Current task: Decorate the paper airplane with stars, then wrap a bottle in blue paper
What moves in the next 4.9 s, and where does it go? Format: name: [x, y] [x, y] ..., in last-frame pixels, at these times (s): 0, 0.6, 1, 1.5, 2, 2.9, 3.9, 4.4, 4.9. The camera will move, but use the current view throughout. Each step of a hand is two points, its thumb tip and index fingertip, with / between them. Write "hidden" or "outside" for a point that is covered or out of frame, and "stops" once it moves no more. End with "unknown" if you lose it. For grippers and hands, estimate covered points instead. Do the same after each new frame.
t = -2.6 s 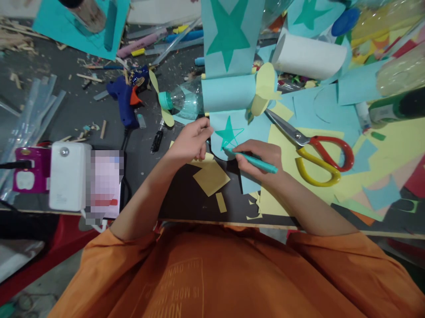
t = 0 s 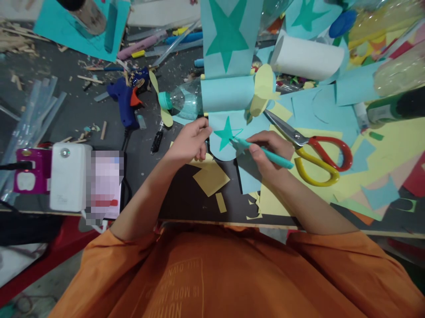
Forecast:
teal marker: [262, 153] [267, 143] [261, 143] [261, 144] [262, 143] [261, 146] [264, 144] [262, 148] [265, 145]
right hand: [250, 144]/[245, 147] [246, 135]/[243, 133] [240, 138]/[242, 139] [241, 137]/[243, 140] [241, 137]/[243, 140] [242, 139]/[241, 142] stops

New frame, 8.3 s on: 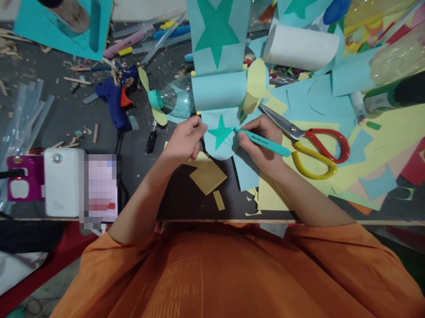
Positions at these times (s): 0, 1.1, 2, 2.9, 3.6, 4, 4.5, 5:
teal marker: [262, 141] [261, 141] [260, 142] [263, 140] [268, 140] [258, 138] [252, 142] [253, 142]
right hand: [235, 136]/[243, 140] [233, 135]/[241, 139] [235, 133]/[243, 137] [237, 131]/[246, 137] [237, 134]/[243, 138] [231, 137]/[229, 138] [228, 141]/[231, 145] [230, 142]/[231, 146]

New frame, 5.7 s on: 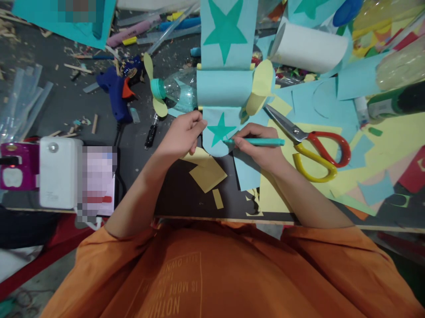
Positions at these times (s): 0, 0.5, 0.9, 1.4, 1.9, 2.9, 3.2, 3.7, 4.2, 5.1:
teal marker: [256, 141] [257, 141] [257, 140] [257, 140] [266, 134] [260, 138] stops
right hand: [232, 139]/[235, 145] [233, 138]/[237, 145] [234, 137]/[237, 145] [235, 136]/[239, 144] [242, 126]/[245, 138] [235, 135]/[244, 141] [235, 135]/[245, 141] [237, 133]/[245, 140] stops

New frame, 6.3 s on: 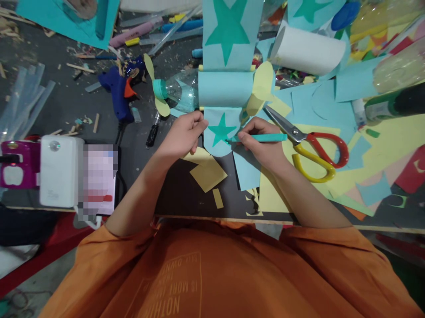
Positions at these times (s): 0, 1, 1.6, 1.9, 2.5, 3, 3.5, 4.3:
teal marker: [258, 138] [287, 81] [298, 130] [255, 148] [241, 148] [241, 148] [241, 148] hidden
bottle and paper airplane with stars: [225, 89] [224, 89] [221, 79] [222, 86] [222, 86] [222, 86] [221, 80] [217, 99]
small yellow paper strip: [218, 198] [218, 198] [218, 198] [218, 198] [217, 200] [219, 112] [273, 46] [227, 88]
left hand: [206, 124]/[199, 131] [205, 122]/[196, 131] [206, 118]/[207, 126] [193, 131]/[200, 128] [190, 129]/[197, 131] [227, 114]/[216, 124] [186, 108]/[196, 68] [173, 109]/[175, 75]
right hand: [236, 135]/[244, 143] [253, 87]/[263, 73] [265, 126]/[273, 112] [261, 148]/[245, 137] [216, 193]/[217, 199] [223, 108]/[232, 111] [279, 38]/[289, 44] [232, 92]/[242, 95]

